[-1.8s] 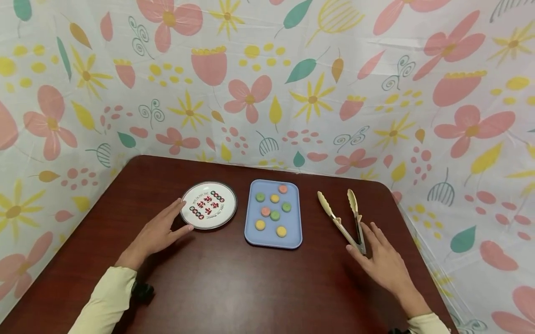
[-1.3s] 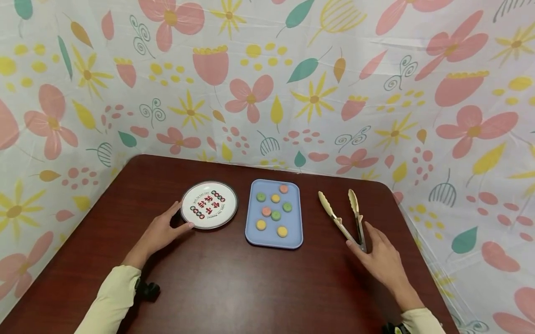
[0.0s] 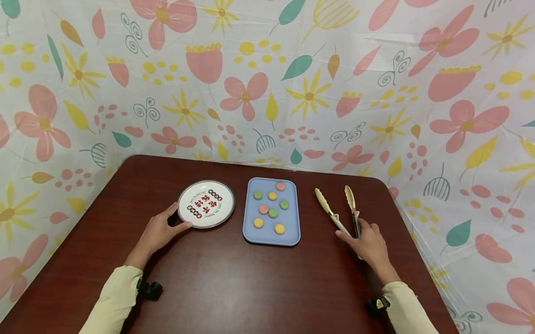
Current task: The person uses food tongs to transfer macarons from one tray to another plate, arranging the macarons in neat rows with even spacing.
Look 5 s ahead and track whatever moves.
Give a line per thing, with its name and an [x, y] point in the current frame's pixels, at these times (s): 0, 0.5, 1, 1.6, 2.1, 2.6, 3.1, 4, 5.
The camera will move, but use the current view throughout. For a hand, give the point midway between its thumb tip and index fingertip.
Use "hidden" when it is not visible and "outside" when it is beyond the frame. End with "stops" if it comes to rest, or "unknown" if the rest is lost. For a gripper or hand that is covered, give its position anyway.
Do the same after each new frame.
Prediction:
yellow-tipped food tongs: [345, 218] [345, 218] [346, 216] [349, 213] [355, 211] [352, 206] [339, 216] [321, 232] [318, 233]
right hand: [358, 225] [356, 225] [358, 223] [359, 221] [365, 221] [365, 217] [354, 224] [336, 237] [332, 237]

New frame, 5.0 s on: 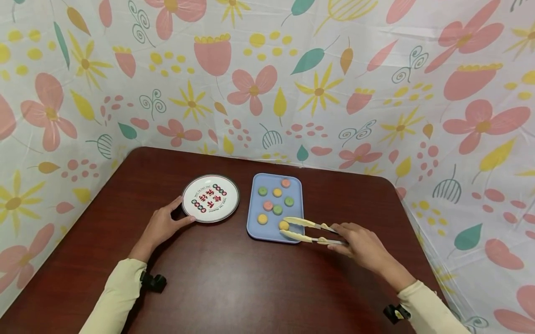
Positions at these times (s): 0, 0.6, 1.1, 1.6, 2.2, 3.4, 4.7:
yellow-tipped food tongs: [324, 233] [321, 233] [319, 222] [305, 199] [274, 184] [236, 183] [245, 178]
yellow macaron: [283, 225] [283, 226] [280, 215] [266, 194] [237, 181] [204, 183] [203, 185]
right hand: [338, 237] [337, 237] [334, 227] [318, 204] [288, 185] [250, 185] [260, 181]

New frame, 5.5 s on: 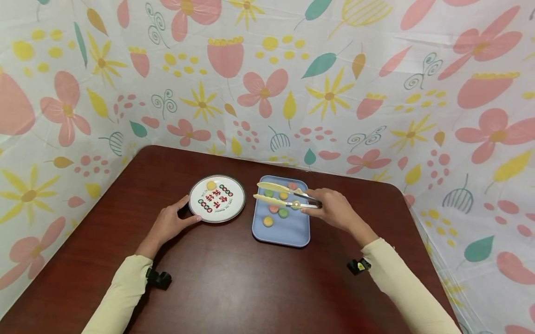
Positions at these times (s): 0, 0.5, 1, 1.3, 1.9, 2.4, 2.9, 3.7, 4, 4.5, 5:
yellow-tipped food tongs: [295, 198] [302, 215] [304, 226] [305, 229] [305, 230] [306, 229] [303, 210] [278, 190] [271, 188] [261, 185] [255, 186]
yellow macaron: [268, 221] [268, 221] [268, 221] [268, 221] [268, 221] [268, 220] [263, 203] [241, 186] [235, 184] [228, 182] [224, 184]
right hand: [311, 201] [317, 218] [320, 229] [320, 232] [321, 234] [321, 233] [317, 214] [293, 193] [286, 190] [276, 186] [269, 189]

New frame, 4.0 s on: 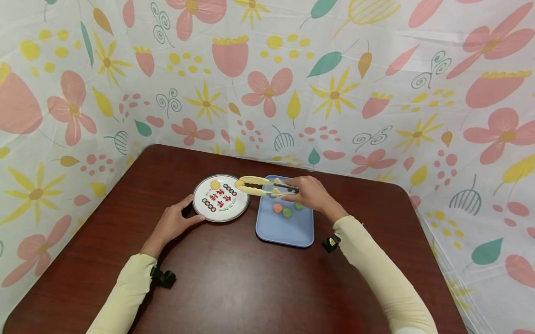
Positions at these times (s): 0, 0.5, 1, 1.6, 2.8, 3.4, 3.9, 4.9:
yellow-tipped food tongs: [275, 187] [264, 184] [259, 185] [265, 183] [324, 201] [325, 219] stops
yellow macaron: [239, 184] [232, 182] [227, 183] stops
right hand: [290, 190] [279, 186] [273, 189] [279, 186] [340, 207] [341, 224] [338, 228] [338, 229]

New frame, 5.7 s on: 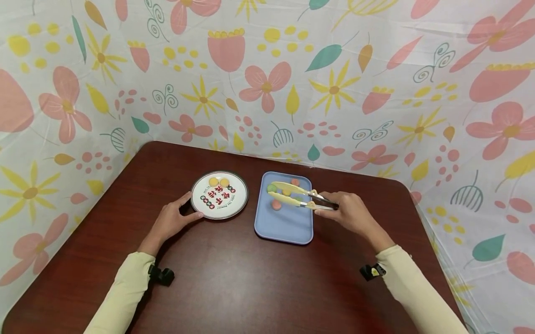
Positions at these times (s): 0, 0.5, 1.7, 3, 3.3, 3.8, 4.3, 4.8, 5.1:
yellow-tipped food tongs: [312, 199] [286, 188] [246, 187] [278, 178] [301, 182] [318, 198] [314, 211] stops
green macaron: [273, 188] [247, 183] [212, 187] [210, 191] stops
right hand: [326, 203] [300, 191] [260, 189] [294, 182] [315, 187] [333, 203] [330, 216] stops

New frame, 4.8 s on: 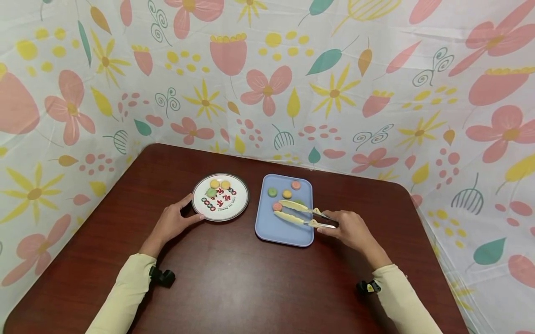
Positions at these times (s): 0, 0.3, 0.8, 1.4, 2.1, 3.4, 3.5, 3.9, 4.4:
yellow-tipped food tongs: [313, 217] [314, 217] [313, 217] [317, 207] [302, 191] [259, 189] stops
pink macaron: [278, 206] [278, 207] [277, 206] [280, 198] [262, 185] [224, 186] [224, 187] stops
right hand: [329, 222] [329, 221] [329, 222] [332, 211] [316, 195] [275, 191] stops

